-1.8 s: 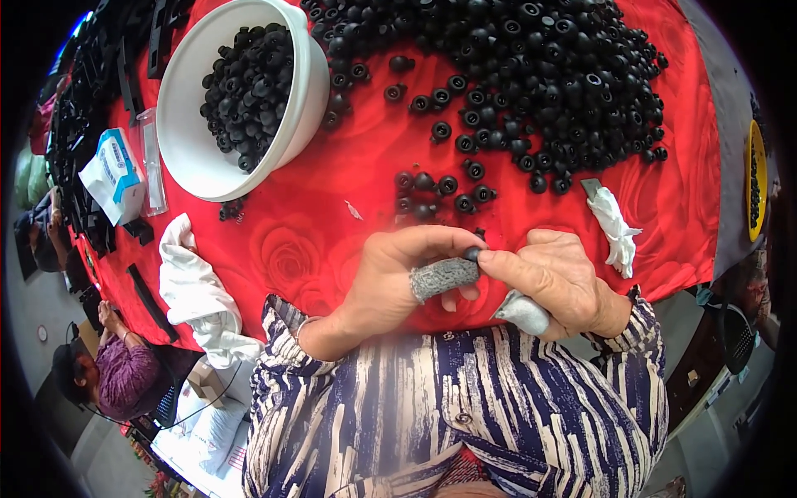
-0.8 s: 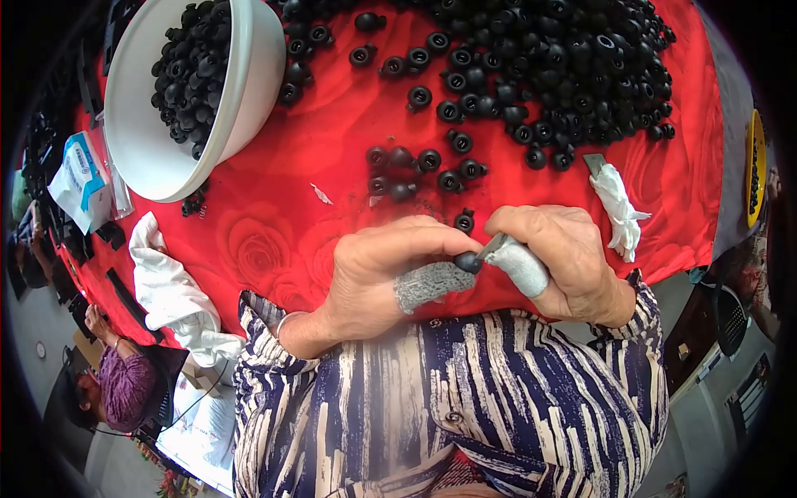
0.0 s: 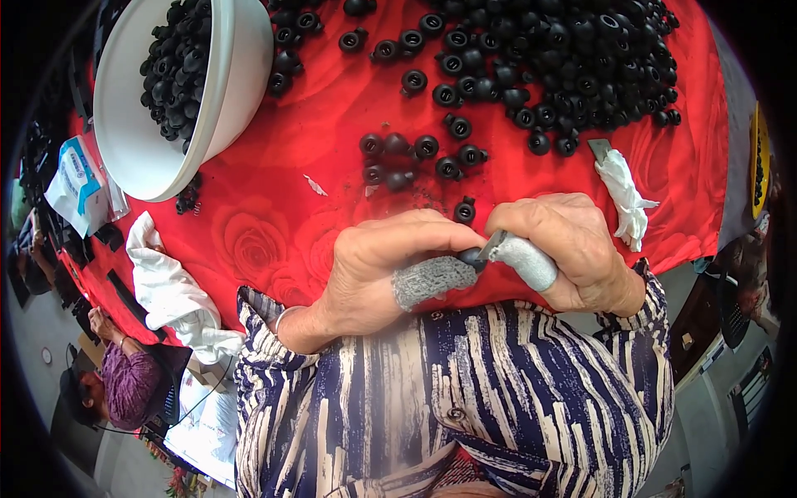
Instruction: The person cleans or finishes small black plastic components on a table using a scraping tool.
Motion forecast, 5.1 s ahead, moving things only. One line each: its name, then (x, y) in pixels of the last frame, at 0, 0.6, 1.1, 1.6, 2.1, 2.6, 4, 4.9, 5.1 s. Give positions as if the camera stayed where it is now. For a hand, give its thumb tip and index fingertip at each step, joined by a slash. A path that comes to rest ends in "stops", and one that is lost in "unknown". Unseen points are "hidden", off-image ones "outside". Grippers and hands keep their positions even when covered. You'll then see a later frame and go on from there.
metal scraping blade: (492, 245) (495, 324) (497, 278) (493, 289) (481, 283) (476, 284) (488, 289) (505, 239) (501, 239)
small black plastic knob: (472, 259) (460, 227) (463, 236) (463, 236) (455, 227) (459, 225) (466, 223) (472, 255) (474, 259)
left hand: (464, 285)/(476, 240) (447, 234)/(471, 213) (450, 256)/(464, 218) (450, 253)/(462, 218) (428, 228)/(453, 207) (450, 237)/(465, 210) (443, 222)/(463, 200) (462, 265)/(481, 241) (462, 269)/(481, 245)
right hand: (496, 265)/(494, 227) (502, 317)/(490, 300) (492, 282)/(472, 214) (496, 279)/(472, 216) (482, 273)/(468, 215) (482, 271)/(468, 213) (476, 297)/(469, 213) (510, 254)/(504, 234) (507, 256)/(502, 236)

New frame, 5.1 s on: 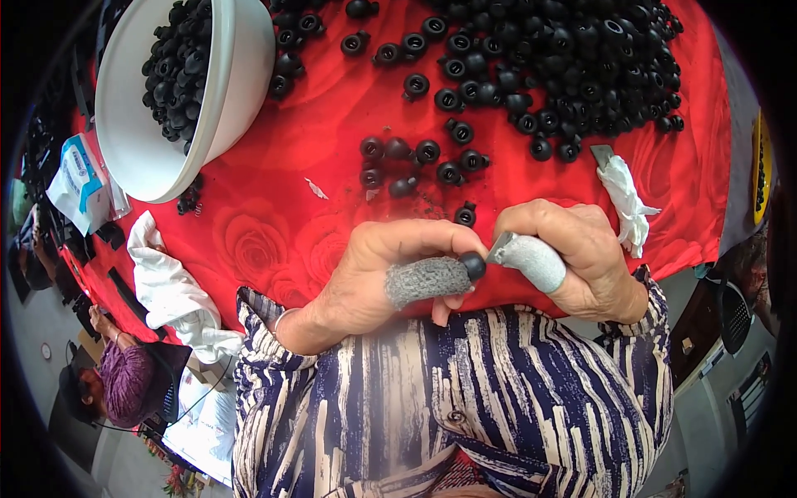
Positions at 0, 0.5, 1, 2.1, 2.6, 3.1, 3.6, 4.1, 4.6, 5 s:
metal scraping blade: (499, 245) (494, 250) (491, 253) (514, 285) (494, 228) (519, 230) (488, 268) (484, 265) (493, 226) (489, 229)
small black plastic knob: (397, 148) (397, 148) (397, 148) (397, 148) (393, 147) (403, 142) (450, 231) (437, 224) (456, 246) (455, 248)
left hand: (459, 275)/(480, 251) (461, 276)/(485, 253) (457, 274)/(482, 256) (128, 185)/(103, 148) (365, 172)/(360, 132) (393, 159)/(391, 124) (438, 249)/(449, 214) (431, 244)/(444, 198) (451, 269)/(463, 231) (449, 268)/(462, 223)
right hand: (505, 263)/(501, 243) (502, 266)/(497, 241) (499, 270)/(495, 246) (501, 293)/(509, 247) (497, 233)/(499, 218) (508, 232)/(511, 213) (487, 266)/(481, 237) (484, 276)/(476, 255) (505, 253)/(496, 214) (502, 244)/(500, 220)

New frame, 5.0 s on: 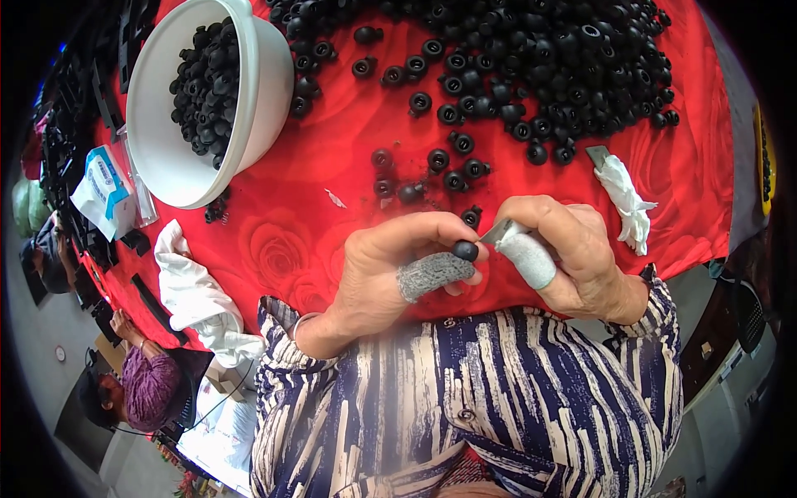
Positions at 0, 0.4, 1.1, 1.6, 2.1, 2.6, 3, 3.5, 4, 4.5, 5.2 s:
metal scraping blade: (496, 232) (489, 237) (485, 238) (486, 242) (493, 253) (516, 249) (491, 277) (499, 273) (496, 275) (509, 267) (494, 292)
small black plastic knob: (464, 250) (468, 254) (470, 252) (470, 256) (477, 265) (461, 245) (471, 240) (322, 232) hidden hidden hidden
small black plastic knob: (382, 159) (382, 159) (382, 159) (382, 159) (382, 159) (382, 159) (382, 159) (382, 159) (382, 159) (426, 205) (456, 240)
left hand: (459, 269)/(471, 227) (457, 278)/(472, 238) (456, 266)/(473, 233) (455, 267)/(472, 235) (460, 269)/(478, 247) (436, 245)/(464, 228) (453, 246)/(473, 231) (330, 255)/(292, 216) (347, 187)/(341, 163) (423, 221)/(423, 182) (458, 265)/(473, 217)
right hand: (509, 246)/(505, 222) (502, 253)/(499, 224) (501, 254)/(498, 227) (501, 259)/(499, 234) (509, 269)/(502, 243) (521, 259)/(506, 241) (483, 287)/(467, 227) (488, 284)/(487, 244) (489, 280)/(489, 243) (499, 276)/(500, 230) (489, 291)/(474, 241)

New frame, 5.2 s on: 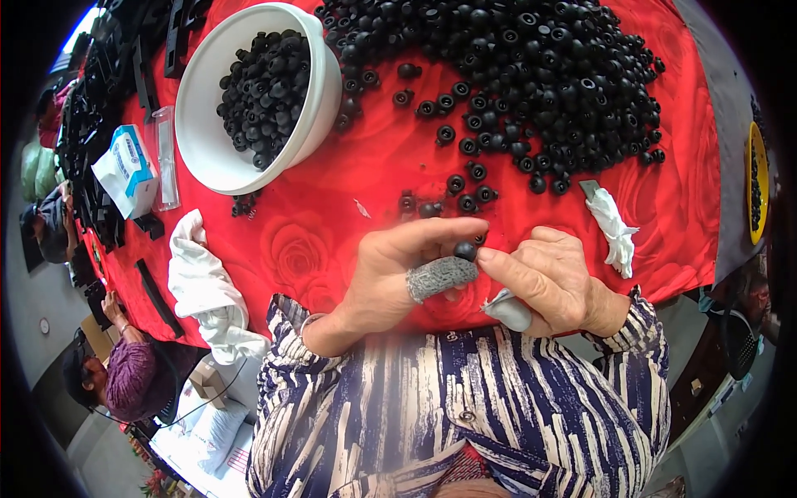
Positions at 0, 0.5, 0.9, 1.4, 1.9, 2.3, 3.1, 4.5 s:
metal scraping blade: (496, 299) (497, 303) (500, 301) (499, 256) (497, 260) (497, 263) (499, 329) (523, 292)
small black plastic knob: (466, 251) (470, 260) (472, 259) (479, 270) (480, 270) (481, 273) (470, 250) (494, 275)
left hand: (466, 273)/(481, 235) (466, 280)/(472, 246) (464, 281)/(476, 246) (470, 292)/(485, 260) (471, 291)/(486, 261) (471, 293)/(486, 260) (457, 253)/(477, 242) (480, 270)/(495, 263)
right hand: (490, 302)/(483, 251) (491, 303)/(484, 255) (492, 306)/(484, 253) (505, 267)/(504, 240) (505, 269)/(501, 246) (503, 272)/(500, 249) (504, 327)/(504, 312) (488, 302)/(494, 260)

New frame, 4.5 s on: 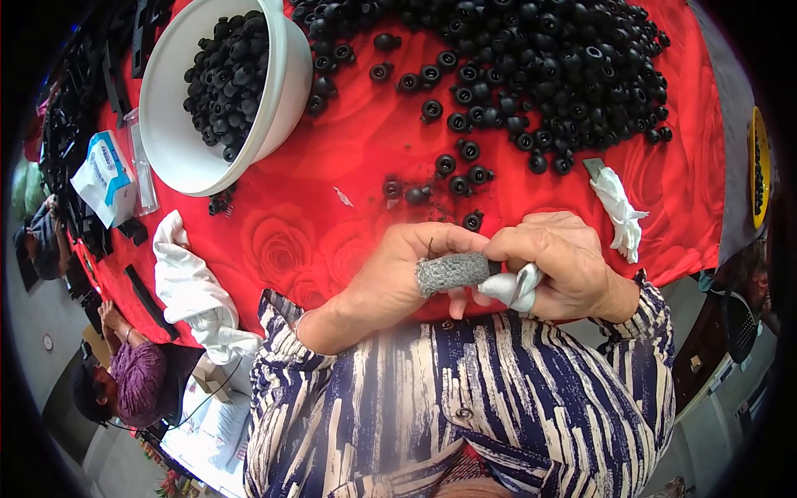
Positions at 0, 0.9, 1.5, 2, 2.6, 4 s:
metal scraping blade: (523, 284) (528, 319) (502, 241) (496, 248) (495, 258) (498, 267)
small black plastic knob: (492, 265) (492, 266) (482, 259) (484, 264) (485, 269) (480, 240)
left hand: (476, 260)/(492, 250) (477, 271)/(496, 254) (473, 265)/(491, 245) (472, 275)/(491, 251) (469, 276)/(492, 254) (459, 243)/(482, 228)
right hand: (486, 294)/(491, 250) (515, 286)/(498, 260) (516, 257)/(503, 229) (511, 271)/(500, 236) (514, 279)/(503, 249) (490, 276)/(489, 223)

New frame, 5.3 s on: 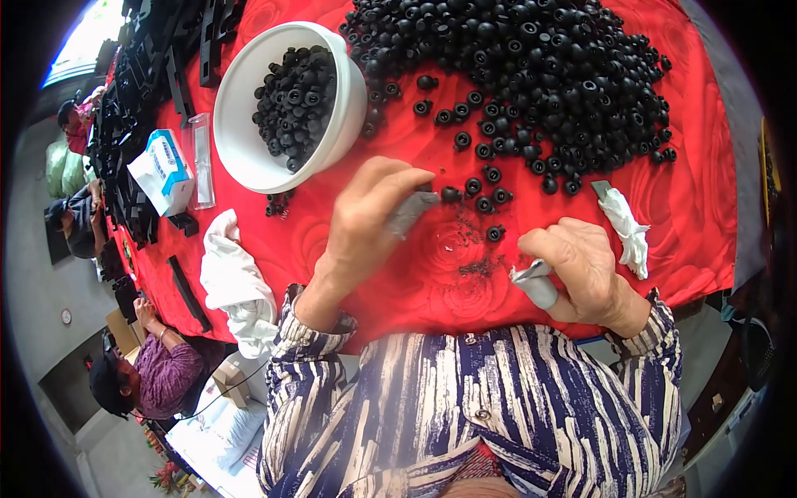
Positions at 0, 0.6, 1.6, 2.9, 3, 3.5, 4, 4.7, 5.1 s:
metal scraping blade: (529, 271) (528, 257) (510, 253) (508, 271) (510, 274) (548, 272) (538, 303) (531, 278) (527, 298)
small black plastic knob: (426, 190) (488, 256) (494, 263) (498, 276) (498, 278) (491, 255) (497, 260) (503, 263) (504, 274)
left hand: (423, 203)/(429, 178) (477, 266)/(488, 236) (487, 282)/(499, 250) (486, 296)/(503, 263) (491, 296)/(505, 265) (479, 267)/(491, 245) (489, 275)/(498, 247) (497, 289)/(496, 254) (493, 276)/(495, 252)
right hand: (521, 277)/(527, 243) (518, 275)/(522, 240) (518, 264)/(517, 239) (517, 282)/(519, 260) (518, 282)/(526, 265) (526, 280)/(520, 243) (521, 286)/(520, 259) (514, 280)/(514, 245) (511, 296)/(514, 257)

